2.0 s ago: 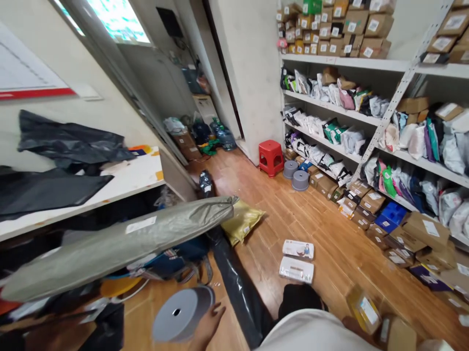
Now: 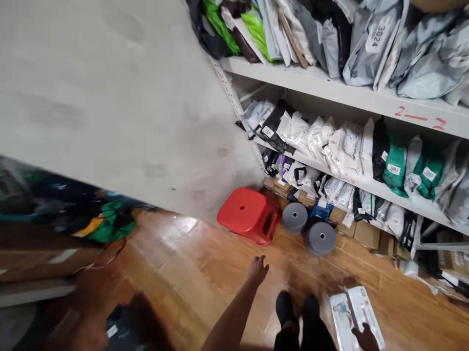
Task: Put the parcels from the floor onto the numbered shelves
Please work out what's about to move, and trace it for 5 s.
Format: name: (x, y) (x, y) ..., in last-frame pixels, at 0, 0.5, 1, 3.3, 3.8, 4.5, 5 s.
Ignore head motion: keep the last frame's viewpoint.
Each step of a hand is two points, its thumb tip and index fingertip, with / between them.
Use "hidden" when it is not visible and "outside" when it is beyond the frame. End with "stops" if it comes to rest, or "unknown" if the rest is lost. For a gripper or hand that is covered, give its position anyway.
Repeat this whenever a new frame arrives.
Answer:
grey roll: (321, 238) (321, 238) (324, 243) (289, 225) stops
blue plastic parcel: (321, 211) (321, 211) (321, 211) (321, 211) (321, 211) (312, 205) (310, 203)
left hand: (264, 266)/(264, 258) (297, 228)/(295, 221) (320, 243)/(311, 234) (293, 197)/(292, 198) unknown
right hand: (347, 319)/(362, 324) (328, 239)/(331, 239) (325, 243)/(338, 251) (301, 203)/(310, 199) (297, 199)/(300, 195) (312, 209)/(319, 206) (314, 204)/(320, 199)

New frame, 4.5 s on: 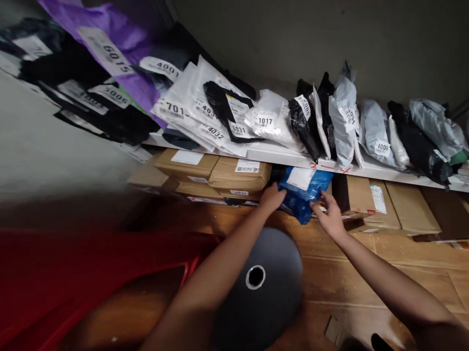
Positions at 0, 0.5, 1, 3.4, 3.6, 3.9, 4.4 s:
blue plastic parcel: (303, 190) (297, 189) (285, 187) stops
left hand: (287, 193)/(286, 189) (275, 198)/(278, 184) (264, 198)/(259, 174) (312, 215)/(317, 205) (311, 213)/(316, 196) stops
right hand: (312, 199)/(321, 188) (309, 187)/(315, 173) (317, 188)/(320, 176) unknown

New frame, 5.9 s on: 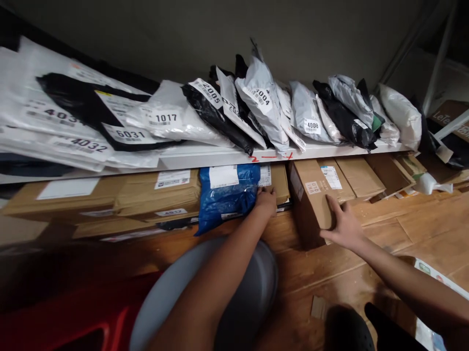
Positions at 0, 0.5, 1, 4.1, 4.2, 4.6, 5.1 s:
cardboard box with red-printed tape: (320, 195) (315, 182) (313, 183) (329, 180) (332, 179) (317, 181) (311, 183)
left hand: (273, 215)/(274, 190) (274, 214)/(274, 188) (274, 214)/(274, 189) (305, 198)/(295, 181) (307, 196)/(296, 178) (297, 193)/(284, 188) (290, 200)/(279, 195)
right hand: (316, 231)/(326, 195) (296, 192)/(312, 169) (294, 201)/(310, 170) (356, 189)/(360, 182) (362, 182)/(361, 179) (349, 173)/(347, 177) (348, 178)/(341, 182)

